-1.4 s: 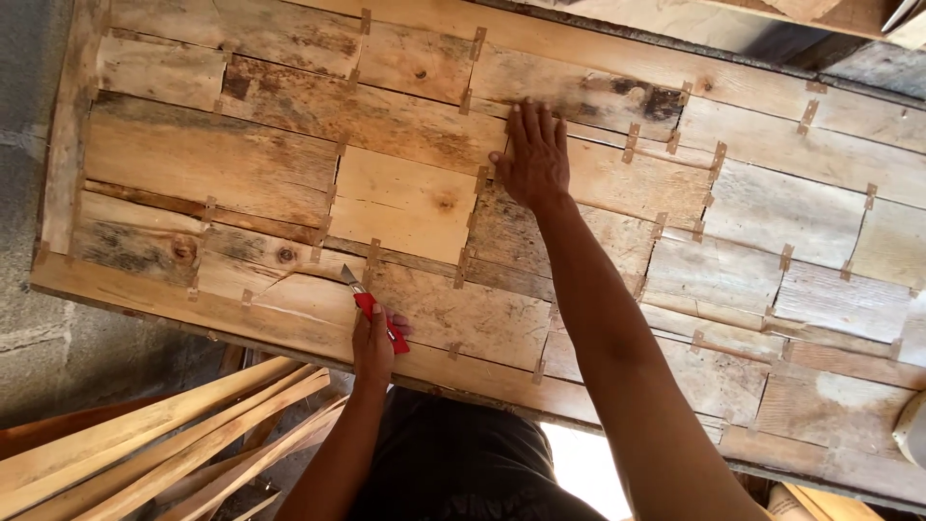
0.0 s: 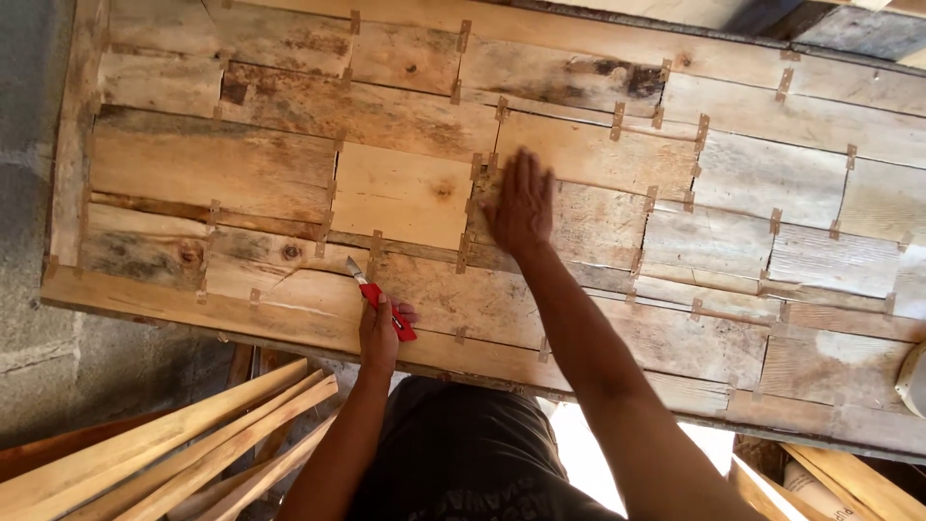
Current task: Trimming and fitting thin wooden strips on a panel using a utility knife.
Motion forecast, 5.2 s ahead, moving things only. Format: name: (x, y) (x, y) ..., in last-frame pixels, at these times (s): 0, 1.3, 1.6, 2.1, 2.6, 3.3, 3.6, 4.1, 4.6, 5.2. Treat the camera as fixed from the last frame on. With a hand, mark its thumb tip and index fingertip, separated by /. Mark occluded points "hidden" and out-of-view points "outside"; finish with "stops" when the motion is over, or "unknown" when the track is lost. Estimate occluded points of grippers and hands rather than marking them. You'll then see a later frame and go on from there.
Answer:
right hand: (476, 199)/(504, 152) (562, 183)/(548, 177) (552, 172)/(529, 170) (539, 174)/(544, 174) (547, 200)/(580, 164) (513, 239)/(531, 188) (494, 222)/(505, 175) (541, 228)/(543, 199) (554, 209)/(556, 197) (494, 237)/(516, 189)

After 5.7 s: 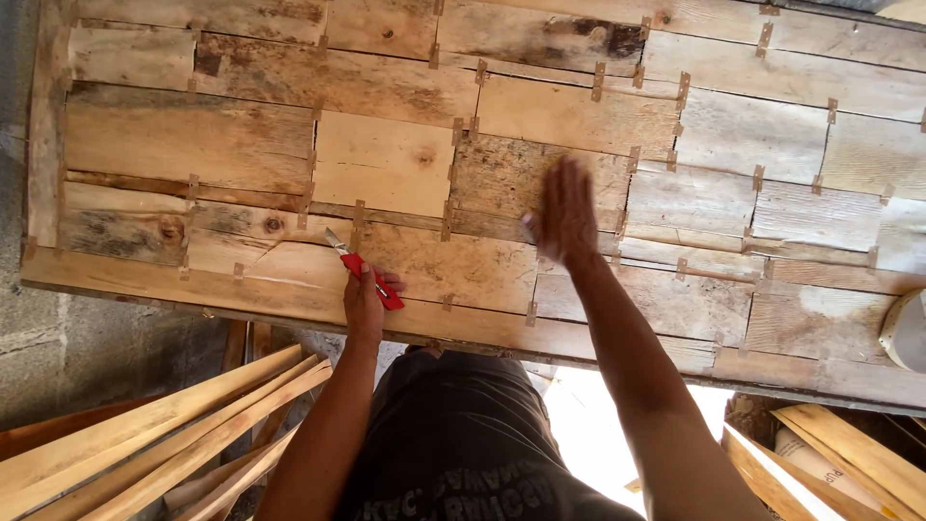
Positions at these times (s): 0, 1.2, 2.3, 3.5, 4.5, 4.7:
red utility knife: (360, 269) (362, 271) (452, 265) (461, 230) (354, 245) (322, 252)
left hand: (363, 265)/(379, 271) (363, 265)/(380, 271) (434, 273)/(443, 255) (389, 341)/(371, 288) (354, 304)/(317, 277) (352, 308)/(318, 281)
right hand: (519, 209)/(551, 164) (461, 278)/(462, 226) (445, 292)/(445, 279) (441, 246)/(449, 234) (352, 261)/(347, 230) (327, 266)/(310, 237)

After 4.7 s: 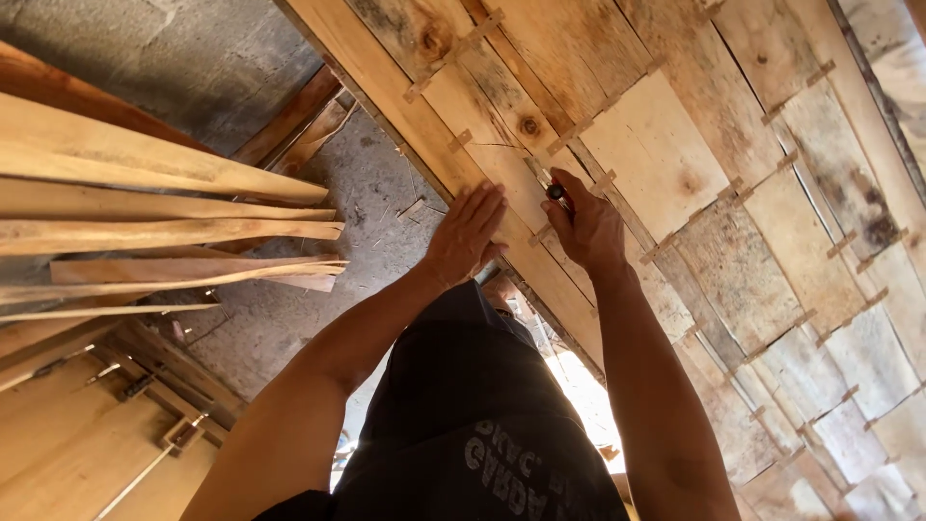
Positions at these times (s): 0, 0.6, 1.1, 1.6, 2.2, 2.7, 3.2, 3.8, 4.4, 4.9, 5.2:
red utility knife: (554, 191) (532, 197) (526, 199) (524, 204) (524, 210) (522, 213) (528, 215) (529, 216) (528, 216) (532, 221) (526, 224)
left hand: (508, 248)/(503, 200) (510, 224)/(476, 170) (503, 236)/(467, 181) (496, 228)/(465, 177) (485, 219)/(465, 174) (485, 221)/(467, 177) (483, 217)/(466, 171) (482, 213)/(464, 168) (480, 213)/(462, 168) (480, 215)/(463, 170) (482, 213)/(484, 197)
right hand: (546, 205)/(557, 169) (536, 208)/(528, 186) (528, 206)/(516, 193) (530, 211)/(518, 195) (534, 220)/(523, 200) (535, 222)/(521, 201) (541, 225)/(528, 204) (540, 230)/(528, 208) stops

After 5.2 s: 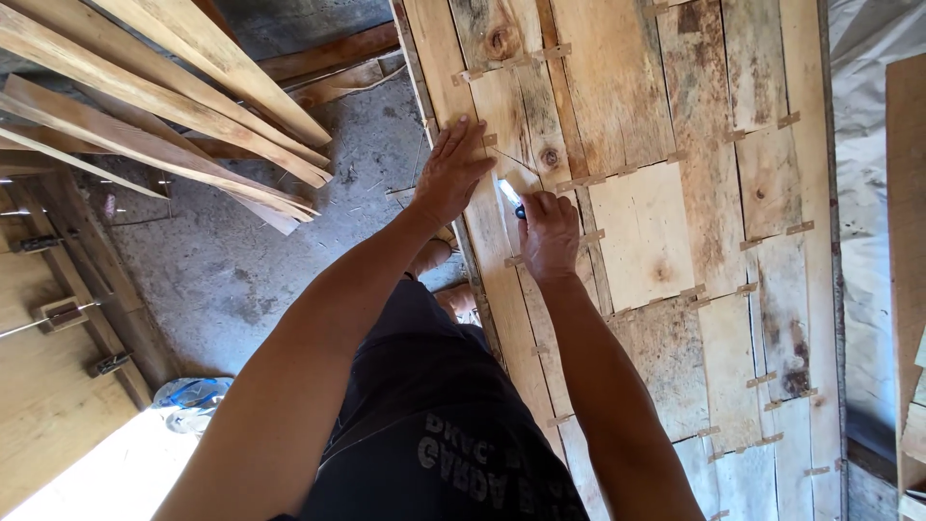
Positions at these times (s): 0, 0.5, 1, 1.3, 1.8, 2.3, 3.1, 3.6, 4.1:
red utility knife: (518, 205) (524, 202) (529, 205) (519, 181) (516, 195) (518, 201) (519, 222) (522, 199) (517, 195)
left hand: (483, 176)/(493, 163) (478, 195)/(476, 195) (480, 191)/(481, 194) (475, 213)/(475, 211) (465, 222)/(468, 217) (464, 218)/(471, 211) (469, 200)/(473, 196) (479, 174)/(482, 173) (484, 162)/(482, 159)
right hand: (523, 221)/(523, 191) (530, 217)/(530, 190) (532, 220)/(531, 194) (522, 195)/(523, 172) (523, 205)/(521, 190) (525, 215)/(521, 188) (527, 235)/(523, 212) (523, 213)/(526, 186) (520, 208)/(518, 183)

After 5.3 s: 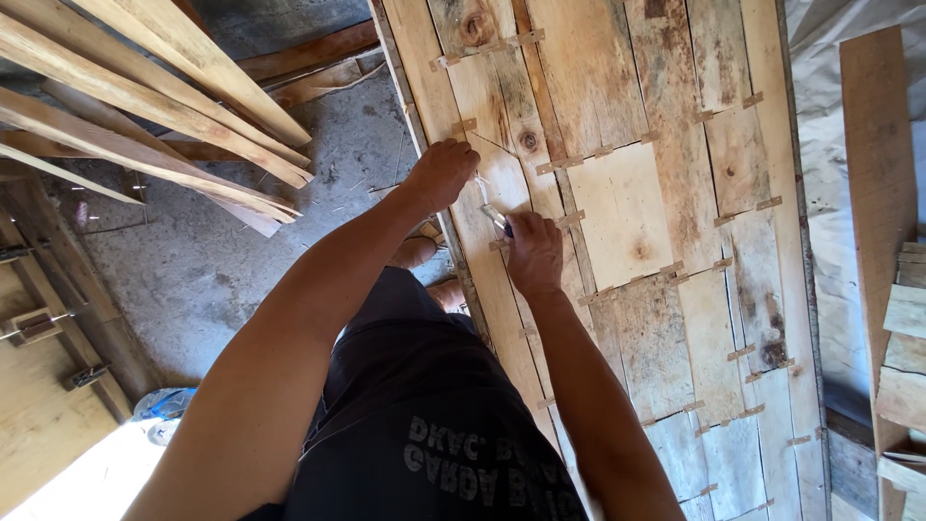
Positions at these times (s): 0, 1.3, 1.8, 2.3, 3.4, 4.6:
red utility knife: (505, 226) (511, 201) (516, 216) (520, 220) (515, 224) (513, 178)
left hand: (468, 177)/(467, 170) (456, 182)/(459, 176) (451, 204)/(454, 202) (454, 228)/(459, 224) (482, 190)/(483, 193) (477, 178)/(477, 177)
right hand: (512, 234)/(509, 218) (519, 216)/(513, 192) (524, 225)/(516, 205) (530, 230)/(521, 212) (518, 234)/(517, 209) (520, 189)/(516, 169)

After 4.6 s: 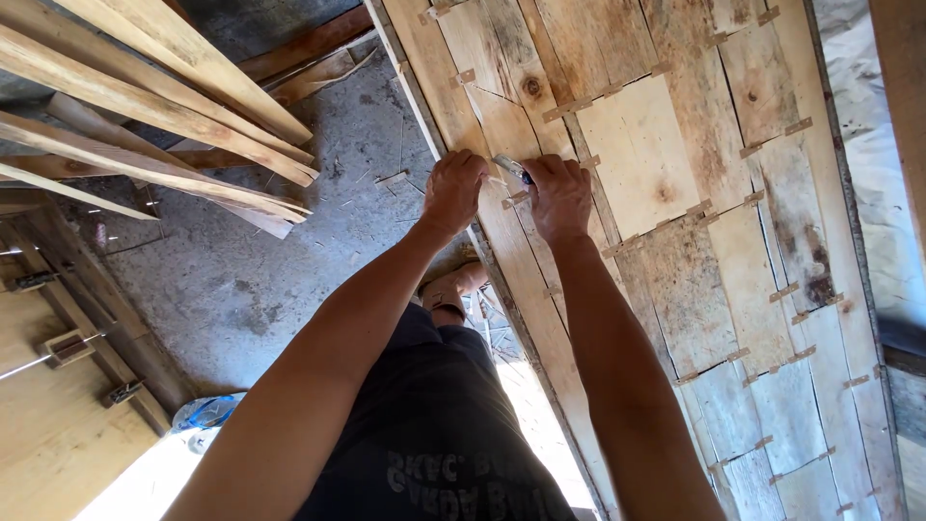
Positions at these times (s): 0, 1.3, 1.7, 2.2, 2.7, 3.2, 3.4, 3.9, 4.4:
left hand: (483, 178)/(483, 177) (484, 198)/(490, 194) (488, 223)/(490, 207) (490, 225)/(491, 208) (487, 228)/(490, 210) (486, 228)/(488, 211) (483, 228)/(486, 211) (485, 230)/(488, 214) (479, 221)/(485, 206)
right hand: (531, 185)/(525, 164) (536, 174)/(531, 157) (529, 172)/(528, 164) (527, 170)/(527, 161) (527, 176)/(526, 169) (529, 175)/(526, 171) (526, 179)/(523, 176) (531, 181)/(529, 178) (542, 196)/(535, 191)

